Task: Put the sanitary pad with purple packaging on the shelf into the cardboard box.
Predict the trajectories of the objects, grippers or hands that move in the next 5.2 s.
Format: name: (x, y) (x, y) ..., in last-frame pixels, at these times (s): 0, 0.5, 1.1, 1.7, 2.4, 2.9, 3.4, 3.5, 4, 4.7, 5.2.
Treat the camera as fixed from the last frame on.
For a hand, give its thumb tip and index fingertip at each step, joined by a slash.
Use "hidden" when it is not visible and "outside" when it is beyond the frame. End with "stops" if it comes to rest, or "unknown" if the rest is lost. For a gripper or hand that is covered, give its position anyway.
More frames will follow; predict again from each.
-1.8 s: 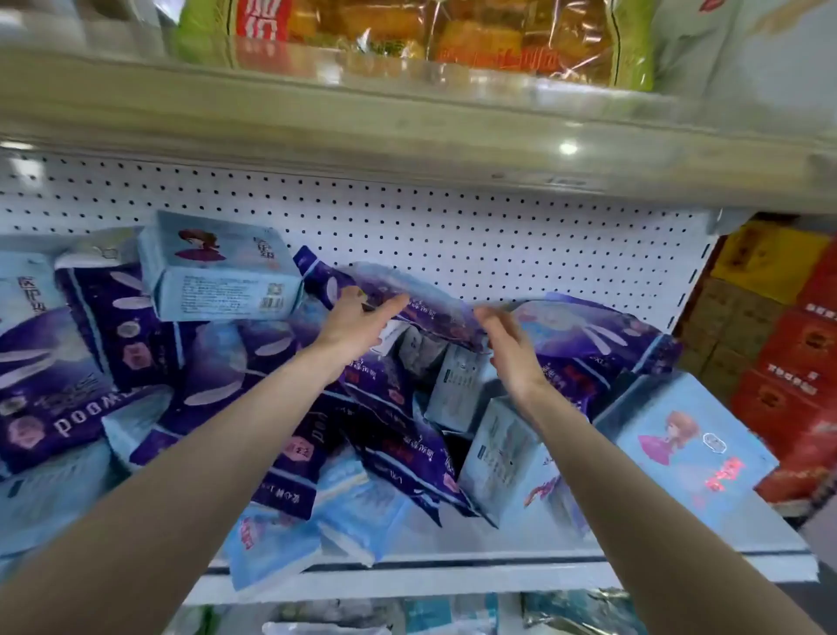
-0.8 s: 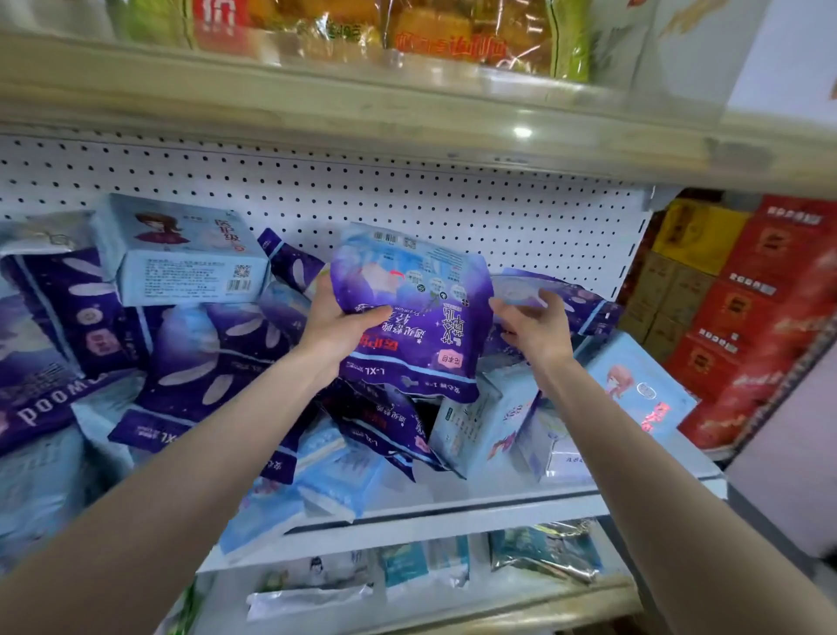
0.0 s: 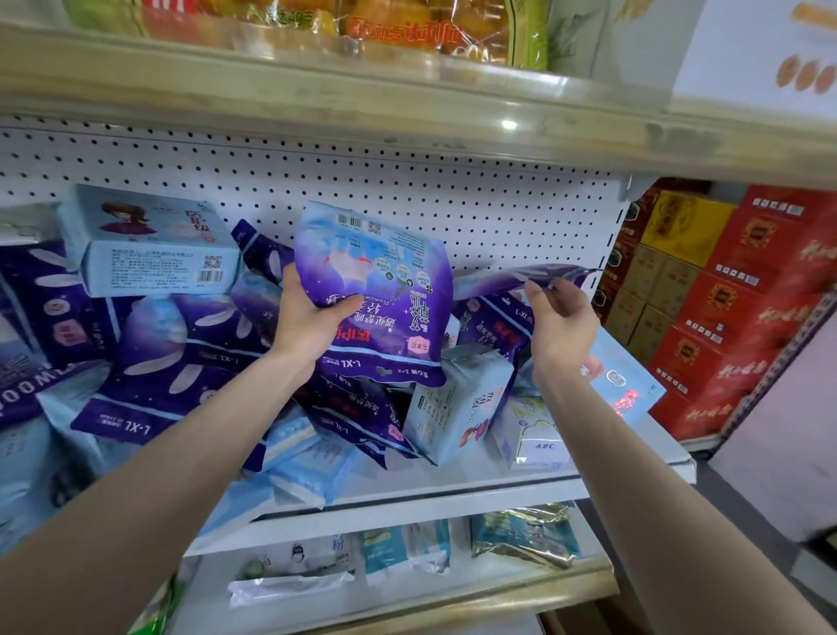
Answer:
purple sanitary pad pack: (374, 293) (371, 306) (351, 324) (352, 447) (325, 459) (189, 618) outside outside outside outside hidden
purple sanitary pad pack: (521, 283) (521, 328) (539, 327) (550, 464) (549, 546) hidden hidden hidden hidden hidden hidden
left hand: (362, 297)/(322, 264) (359, 308)/(317, 272) (336, 325)/(289, 290) (345, 442)/(283, 395) (315, 458)/(248, 413) (190, 576)/(110, 510) outside outside outside outside (373, 445)/(334, 406)
right hand: (531, 284)/(551, 282) (545, 318)/(590, 324) (540, 324)/(550, 314) (530, 404)/(538, 398) (534, 442)/(546, 433) (554, 499)/(575, 481) outside outside outside outside/(487, 593) (504, 417)/(515, 409)

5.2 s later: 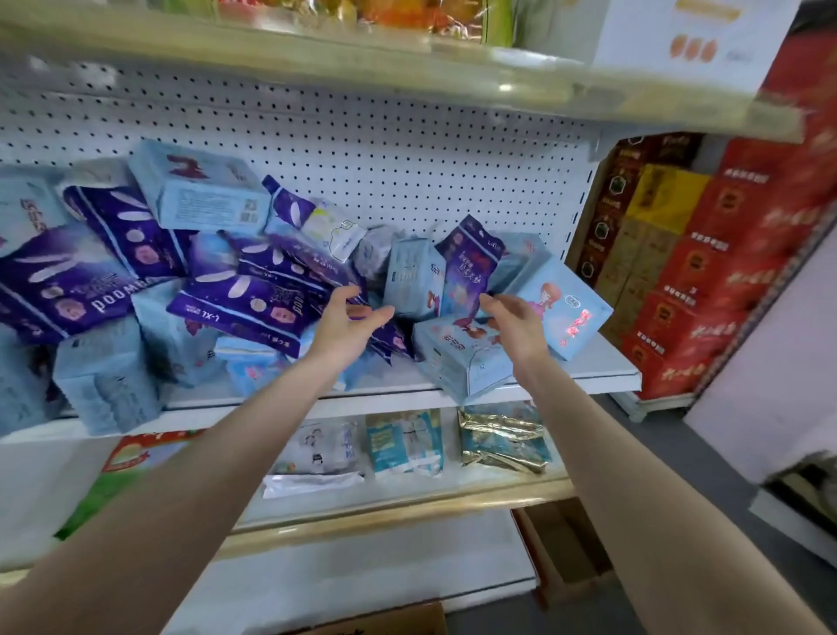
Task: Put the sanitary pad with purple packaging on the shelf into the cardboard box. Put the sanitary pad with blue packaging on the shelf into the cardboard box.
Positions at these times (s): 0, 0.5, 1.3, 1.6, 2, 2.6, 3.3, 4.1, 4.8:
purple sanitary pad pack: (467, 266) (467, 266) (484, 239) (485, 208) (476, 193) (440, 221) (423, 240) (421, 438) outside
purple sanitary pad pack: (311, 255) (311, 255) (311, 255) (318, 265) (322, 266) (337, 265) (317, 250) (250, 486) outside
left hand: (391, 305)/(362, 289) (407, 279)/(378, 268) (369, 267)/(345, 258) (351, 264)/(301, 253) (353, 241)/(300, 247) (325, 247)/(311, 221) (297, 244)/(296, 221) (210, 489)/(212, 444) outside/(189, 632)
right hand: (481, 292)/(490, 296) (483, 265)/(503, 275) (501, 239)/(496, 237) (508, 213)/(502, 215) (508, 195)/(498, 197) (478, 214)/(470, 210) (469, 231)/(459, 229) (471, 399)/(459, 394) (430, 587)/(453, 565)

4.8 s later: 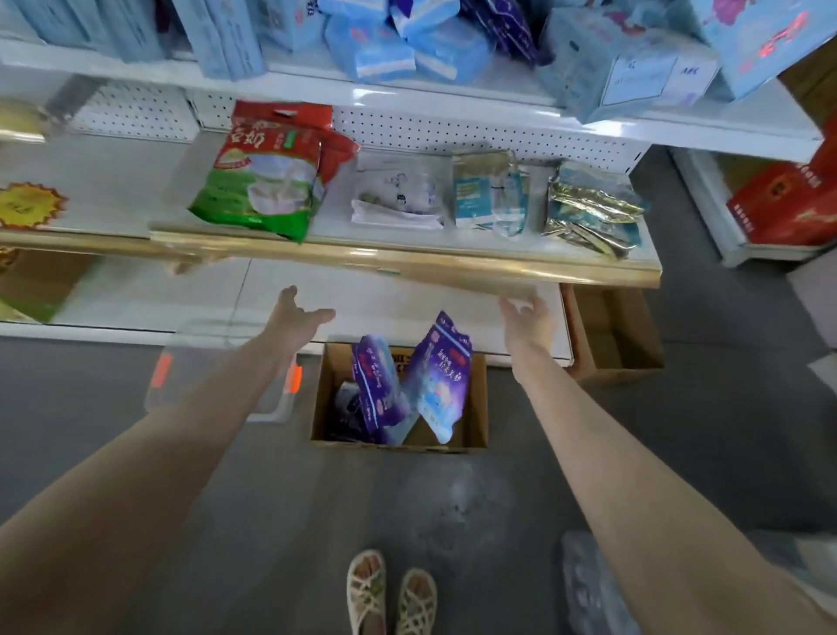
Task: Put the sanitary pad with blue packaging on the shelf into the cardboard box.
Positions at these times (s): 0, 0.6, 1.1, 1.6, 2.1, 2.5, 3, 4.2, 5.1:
left hand: (336, 308)/(296, 285) (366, 141)/(341, 121) outside outside outside outside outside outside outside
right hand: (502, 296)/(524, 291) (486, 128)/(500, 135) outside outside outside outside outside outside outside

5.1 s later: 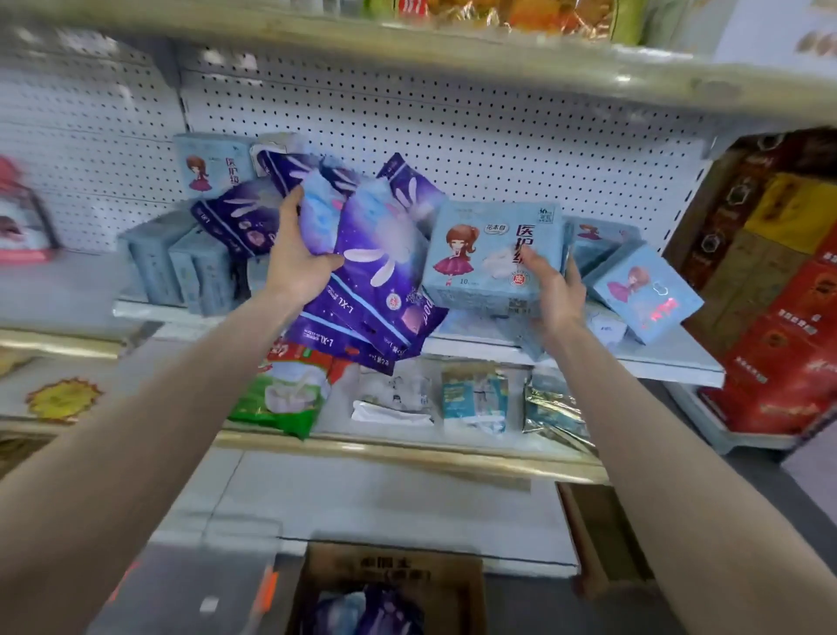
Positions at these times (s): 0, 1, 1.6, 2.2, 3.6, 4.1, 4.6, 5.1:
light blue sanitary pad pack: (494, 257) (491, 554) outside stops
bunch of purple sanitary pad packs: (366, 278) (385, 588) outside stops
light blue sanitary pad pack: (566, 350) (566, 350) (566, 350) (566, 350) (571, 344) (574, 343) (604, 309) (552, 288)
light blue sanitary pad pack: (643, 292) (643, 292) (643, 292) (643, 292) (655, 317) (653, 320) (691, 296) (654, 283)
left hand: (342, 260)/(299, 196) (357, 560)/(339, 502) (379, 524)/(354, 497) (500, 381)/(465, 347) (597, 331)/(522, 330) (590, 334)/(536, 332) (602, 315)/(552, 304) (546, 300)/(501, 278)
right hand: (523, 250)/(559, 253) (507, 535)/(521, 530) (498, 511)/(515, 513) (601, 382)/(602, 387) (665, 304)/(678, 303) (660, 319)/(679, 310) (690, 295)/(704, 287) (646, 286)/(669, 284)

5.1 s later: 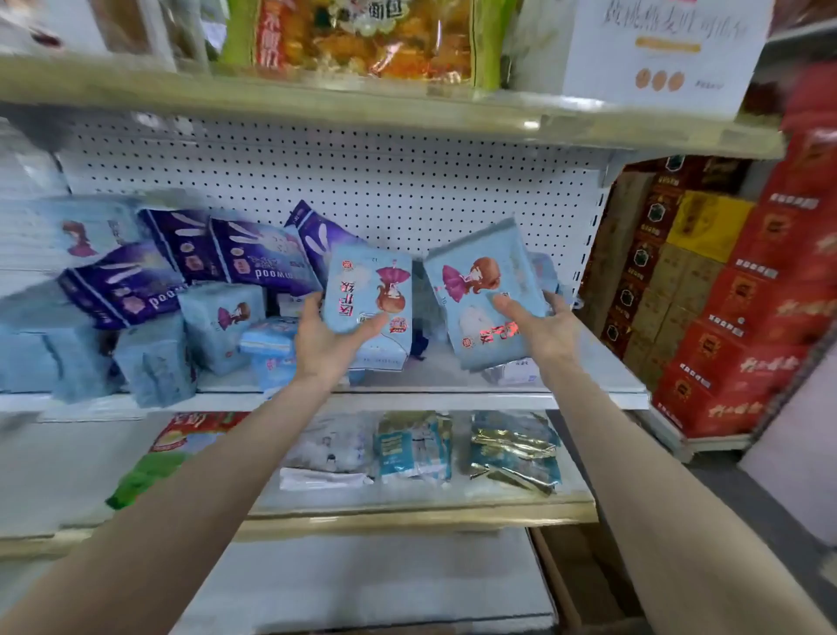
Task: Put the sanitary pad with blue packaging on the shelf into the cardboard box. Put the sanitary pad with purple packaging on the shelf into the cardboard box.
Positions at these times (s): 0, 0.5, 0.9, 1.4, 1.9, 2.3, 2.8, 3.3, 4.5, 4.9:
light blue sanitary pad pack: (368, 304) (184, 409) (189, 546) outside stops
light blue sanitary pad pack: (485, 293) (316, 423) (313, 544) outside stops
purple sanitary pad pack: (180, 244) (180, 244) (180, 244) (180, 244) (180, 244) (180, 244) (180, 244) (149, 226) (82, 207) (132, 306)
purple sanitary pad pack: (262, 255) (262, 255) (262, 255) (262, 255) (262, 255) (262, 255) (262, 255) (224, 250) (134, 218) (218, 301)
left hand: (383, 316)/(340, 294) (195, 429)/(160, 396) (183, 569)/(153, 524) (170, 536)/(156, 515) (166, 423)/(159, 407) (114, 321)/(104, 313) (108, 243)/(100, 244) (164, 237)/(150, 227) (136, 243)/(140, 224) (170, 313)/(172, 307)
right hand: (492, 296)/(527, 292) (332, 411)/(373, 416) (324, 528)/(381, 525) (324, 522)/(362, 517) (307, 406)/(336, 403) (253, 314)/(273, 318) (200, 248)/(223, 257) (221, 247)/(261, 254) (201, 227)/(249, 255) (323, 317)/(347, 320)

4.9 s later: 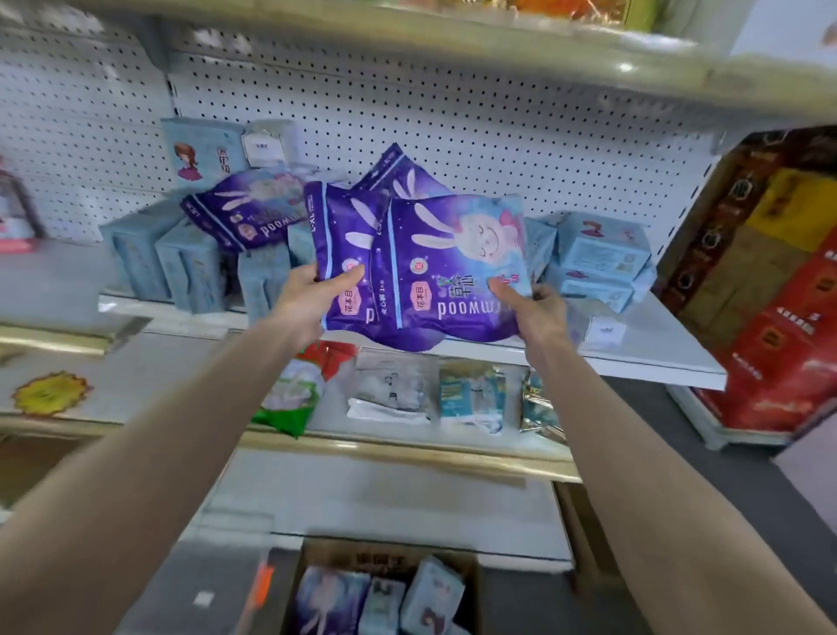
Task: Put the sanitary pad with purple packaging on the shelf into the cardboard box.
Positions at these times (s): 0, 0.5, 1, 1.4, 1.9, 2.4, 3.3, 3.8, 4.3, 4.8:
purple sanitary pad pack: (351, 264) (373, 397) (340, 528) outside outside hidden hidden hidden hidden hidden
purple sanitary pad pack: (455, 267) (482, 404) (426, 523) outside outside outside hidden hidden hidden hidden
purple sanitary pad pack: (251, 207) (251, 207) (251, 207) (251, 207) (251, 207) (251, 207) (251, 207) (266, 237) (248, 206) (349, 212)
left hand: (363, 273)/(364, 268) (370, 393)/(365, 381) (334, 526)/(324, 517) (329, 511)/(301, 503) (361, 448)/(341, 440) (348, 322)/(320, 308) (214, 213)/(201, 211) (249, 217)/(219, 203) (224, 186)/(220, 178) (312, 191)/(312, 185)
right hand: (484, 287)/(503, 292) (495, 399)/(512, 403) (463, 517)/(485, 524) (463, 518)/(490, 524) (446, 440)/(465, 445) (431, 316)/(441, 321) (295, 205)/(316, 216) (305, 199)/(326, 208) (301, 196)/(326, 206) (367, 205)/(383, 207)

